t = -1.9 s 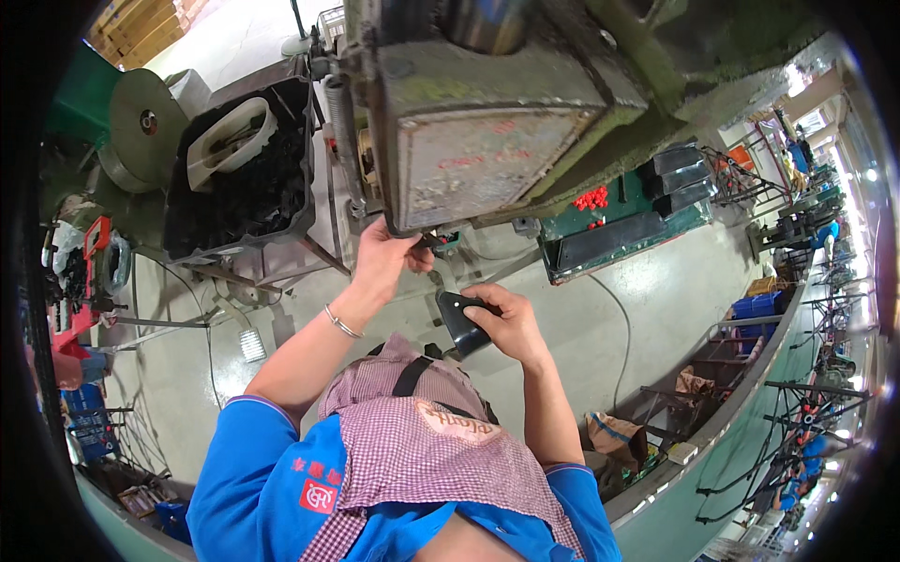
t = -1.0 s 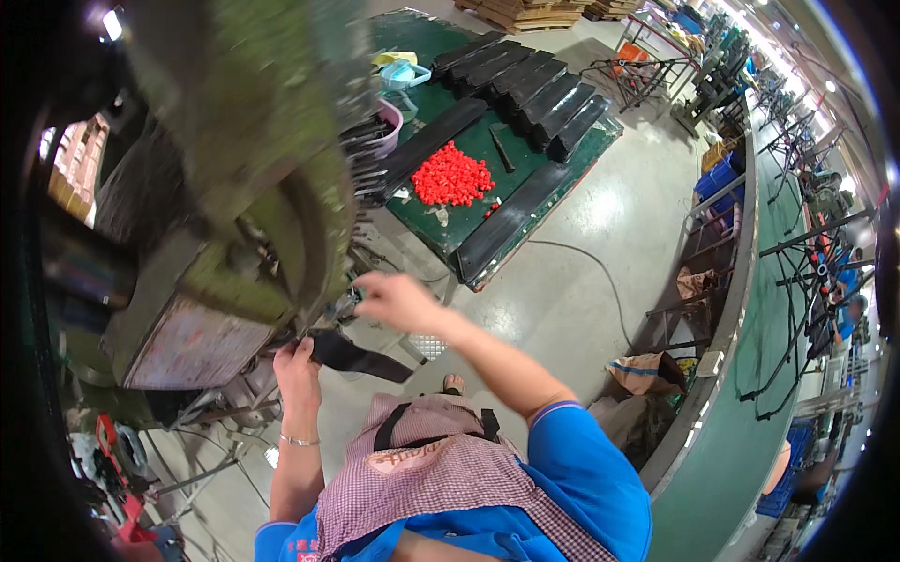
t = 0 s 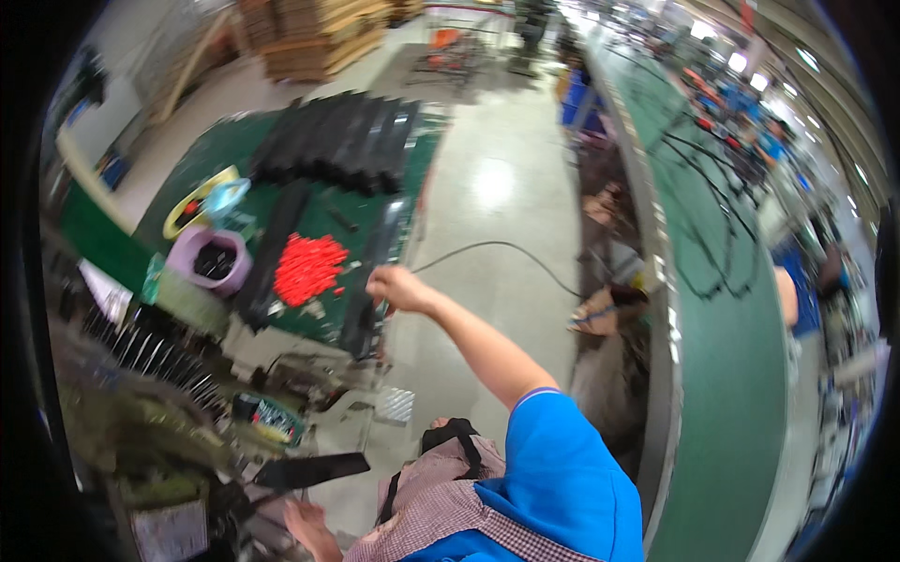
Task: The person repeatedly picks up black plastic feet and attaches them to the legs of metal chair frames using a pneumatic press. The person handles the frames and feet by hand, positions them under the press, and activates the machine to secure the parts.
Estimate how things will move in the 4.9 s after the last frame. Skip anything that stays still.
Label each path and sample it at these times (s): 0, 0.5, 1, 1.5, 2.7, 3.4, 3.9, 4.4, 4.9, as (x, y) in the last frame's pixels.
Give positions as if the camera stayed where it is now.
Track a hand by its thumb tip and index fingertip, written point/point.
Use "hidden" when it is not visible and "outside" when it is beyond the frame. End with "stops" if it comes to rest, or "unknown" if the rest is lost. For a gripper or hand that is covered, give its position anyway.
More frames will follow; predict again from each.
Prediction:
black metal tube frame: (710, 197) (710, 197) (710, 197) (710, 197) (815, 333) (799, 497) outside outside outside
left hand: (301, 506)/(303, 508) (404, 408)/(403, 408) (548, 359)/(547, 358) (582, 290)/(579, 290) (785, 243)/(778, 247) (800, 350)/(792, 356) (833, 429)/(827, 441) unknown
right hand: (364, 291)/(368, 296) (586, 341)/(583, 336) (693, 377)/(689, 376) (728, 327)/(722, 327) unknown

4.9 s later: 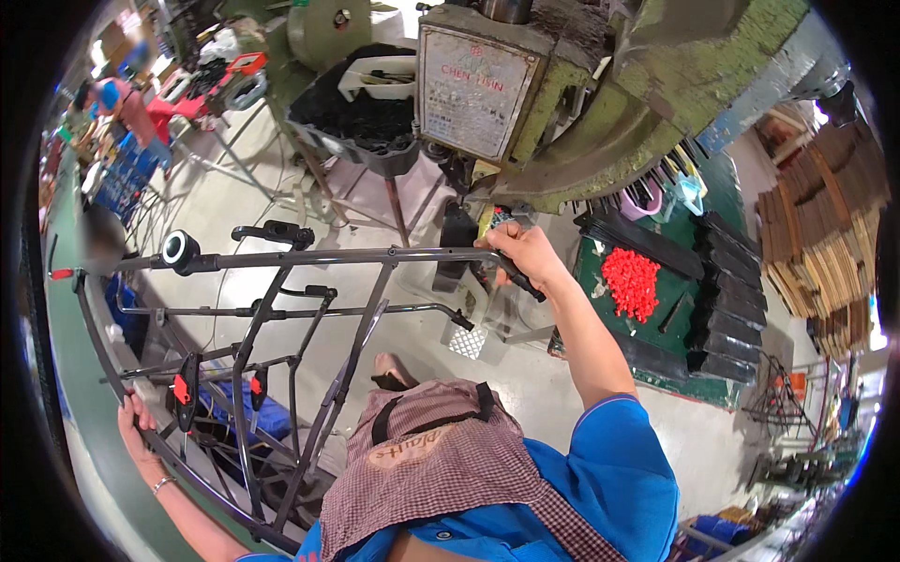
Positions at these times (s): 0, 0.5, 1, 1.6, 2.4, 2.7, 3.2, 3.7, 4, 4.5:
black plastic strip: (457, 239) (457, 239) (457, 239) (457, 239) (457, 239) (457, 239) (478, 247) hidden hidden hidden
black metal tube frame: (267, 344) (290, 259) (295, 229) (289, 237) (294, 242) (291, 239) (278, 240) (269, 250) (260, 289) (176, 254)
small red plastic cap: hidden hidden hidden (472, 217) (467, 223) (467, 223) (483, 222) (464, 213) (433, 272) (287, 101)
left hand: (123, 394)/(130, 388) (156, 263)/(163, 263) (172, 225)/(179, 226) (173, 235)/(180, 234) (171, 240)/(178, 240) (172, 236)/(179, 237) (167, 240)/(174, 240) (177, 258)/(177, 262) (169, 281)/(166, 284) (158, 266)/(159, 274)
right hand: (490, 231)/(489, 244) (526, 222)/(524, 222) (518, 212)/(514, 223) (463, 223)/(478, 211) (502, 249)/(520, 247) (501, 251)/(520, 248) (370, 267)/(372, 263) (387, 280)/(385, 272) (378, 318)/(373, 312) (240, 211)/(239, 207)

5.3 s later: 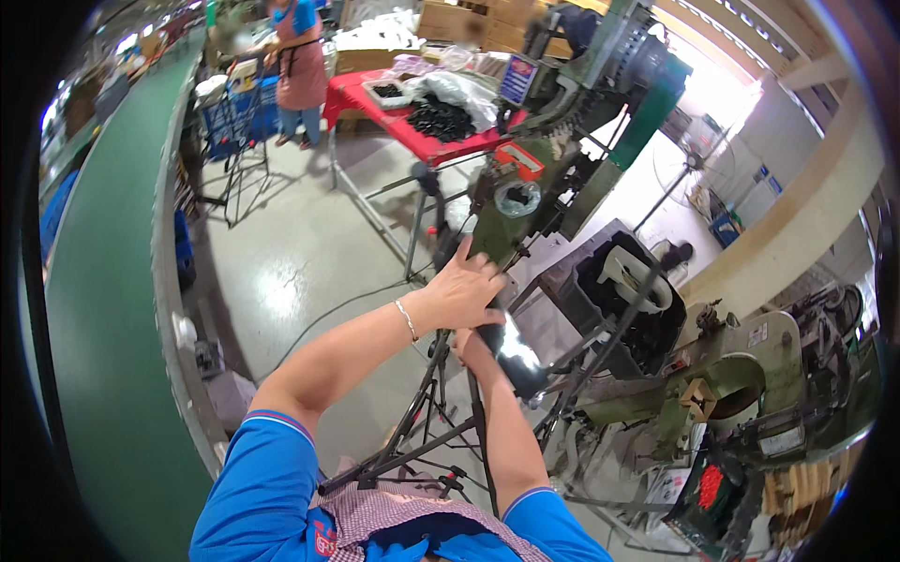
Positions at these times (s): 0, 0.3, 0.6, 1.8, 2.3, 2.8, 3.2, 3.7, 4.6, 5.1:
black plastic strip: (513, 351) (485, 350) (474, 287) (487, 195) (468, 256) (477, 222) (479, 233) (479, 236) hidden hidden
black metal tube frame: (471, 393) (463, 379) (449, 391) (522, 402) (507, 397) (514, 330) (509, 328) (510, 335) (489, 379) (457, 415)
left hand: (503, 318)/(506, 290) (486, 330)/(485, 319) (460, 249)/(462, 241) (495, 163)/(497, 161) (484, 159)/(485, 163) (475, 144)/(471, 141) (476, 150)/(475, 148) (469, 159)/(470, 153) (442, 175)/(442, 165) (455, 226)/(467, 223)
right hand: (448, 326)/(453, 313) (485, 326)/(492, 308) (517, 403)/(505, 415) (553, 447)/(554, 464) (531, 406)/(528, 420) (537, 341)/(536, 350) (543, 338)/(541, 347) (543, 339)/(541, 349) (504, 343)/(506, 361) (421, 352)/(421, 368)

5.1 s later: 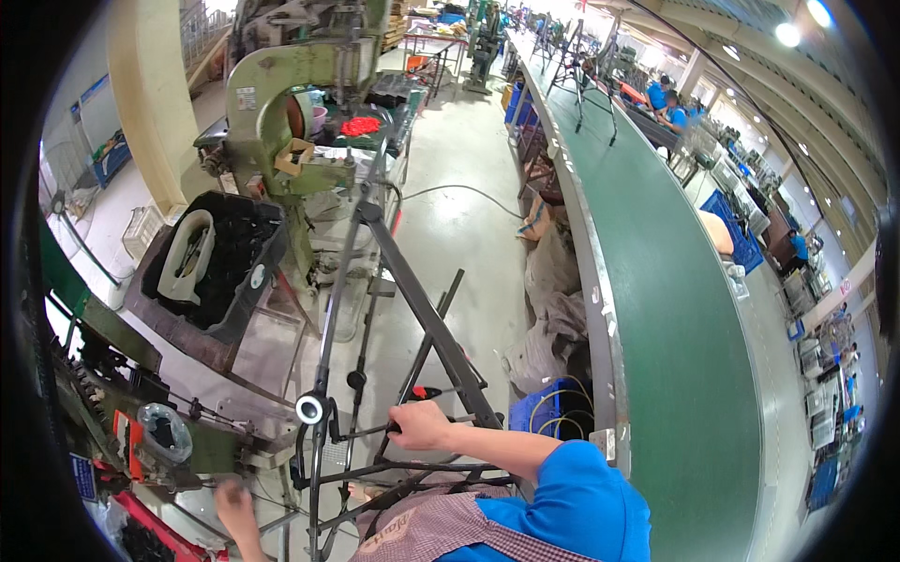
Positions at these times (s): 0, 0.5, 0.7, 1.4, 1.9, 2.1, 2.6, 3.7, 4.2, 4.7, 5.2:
black metal tube frame: (387, 379) (424, 413) (407, 477) outside outside outside outside stops
small black triangular plastic piece: hidden hidden hidden hidden hidden hidden hidden hidden outside (156, 487) hidden
left hand: (247, 498)/(233, 487) (110, 232)/(209, 168) unknown
right hand: (393, 434)/(402, 423) (446, 514)/(447, 503) (456, 534)/(450, 528) outside (450, 558)/(442, 550) (423, 542)/(417, 534) (223, 451)/(212, 440) (182, 409)/(172, 399) (178, 463)/(185, 462) (173, 462)/(174, 463) (219, 452)/(222, 452)

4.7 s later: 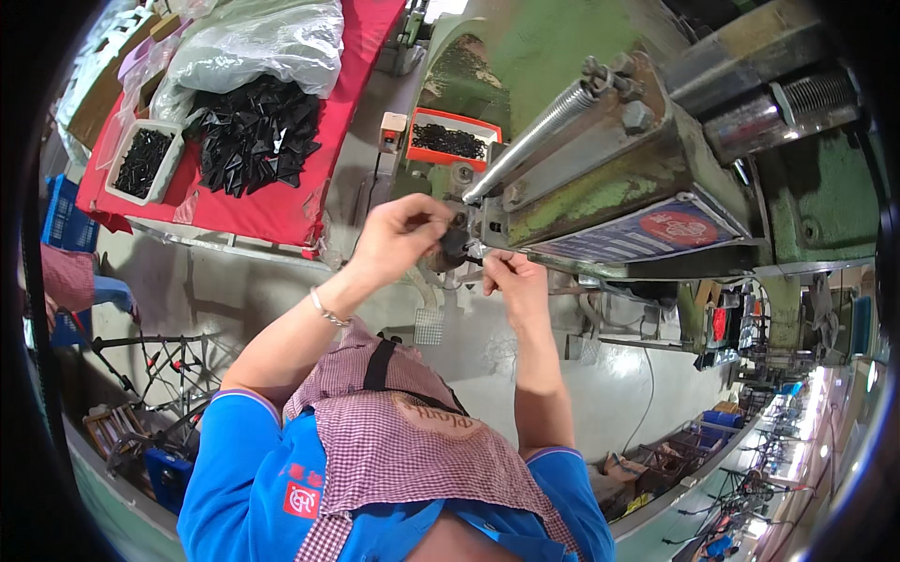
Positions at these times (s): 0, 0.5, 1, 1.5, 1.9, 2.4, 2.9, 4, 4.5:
black plastic strip: hidden hidden hidden hidden hidden hidden (739, 368) (757, 370) (782, 408)
small black strap piece: hidden hidden hidden hidden (596, 233) (676, 308) (685, 371) hidden hidden
left hand: (437, 226)/(443, 218) (442, 245)/(442, 241) (529, 336)/(527, 333) (606, 238)/(607, 226) (596, 240)/(596, 232) (673, 313)/(677, 310) (684, 377)/(684, 373) (706, 372)/(706, 372) (704, 372)/(703, 370)
right hand: (488, 261)/(488, 264) (507, 322)/(505, 323) (563, 385)/(560, 385) (612, 415)/(610, 414) (695, 393)/(693, 392) (722, 355)/(720, 356) (717, 367)/(720, 363) (762, 382)/(763, 380) (779, 427)/(781, 427)

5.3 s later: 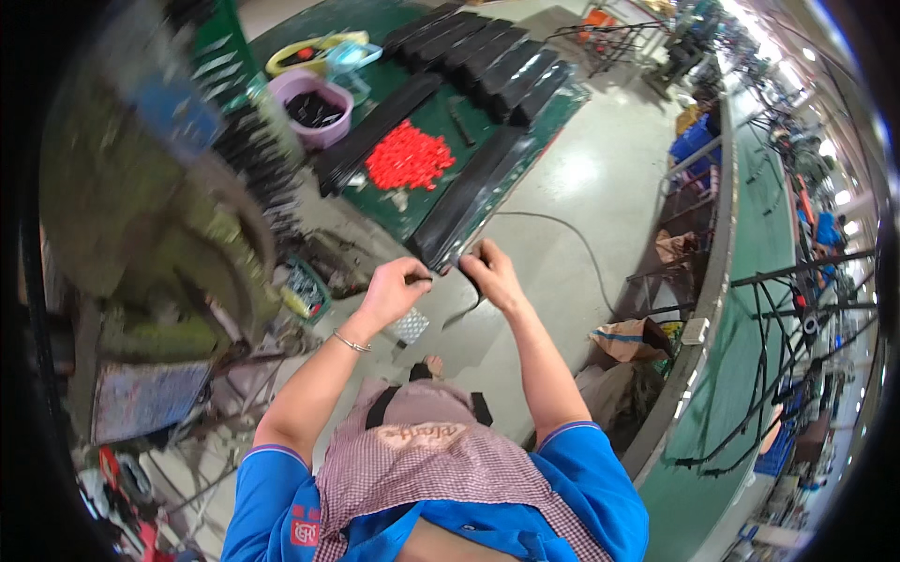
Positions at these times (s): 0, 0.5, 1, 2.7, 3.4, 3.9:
black plastic strip: (472, 292) (398, 345) (335, 374) (313, 350) hidden hidden
small black strap piece: (418, 278) (305, 370) hidden hidden hidden hidden
left hand: (423, 290)/(424, 280) (297, 362)/(300, 357) (272, 332)/(280, 332) (286, 385)/(282, 379) (460, 546)/(455, 545) (611, 521)/(610, 522)
right hand: (463, 263)/(475, 260) (398, 325)/(389, 316) (330, 360)/(322, 351) (433, 176)/(432, 174) (397, 490)/(392, 491) outside

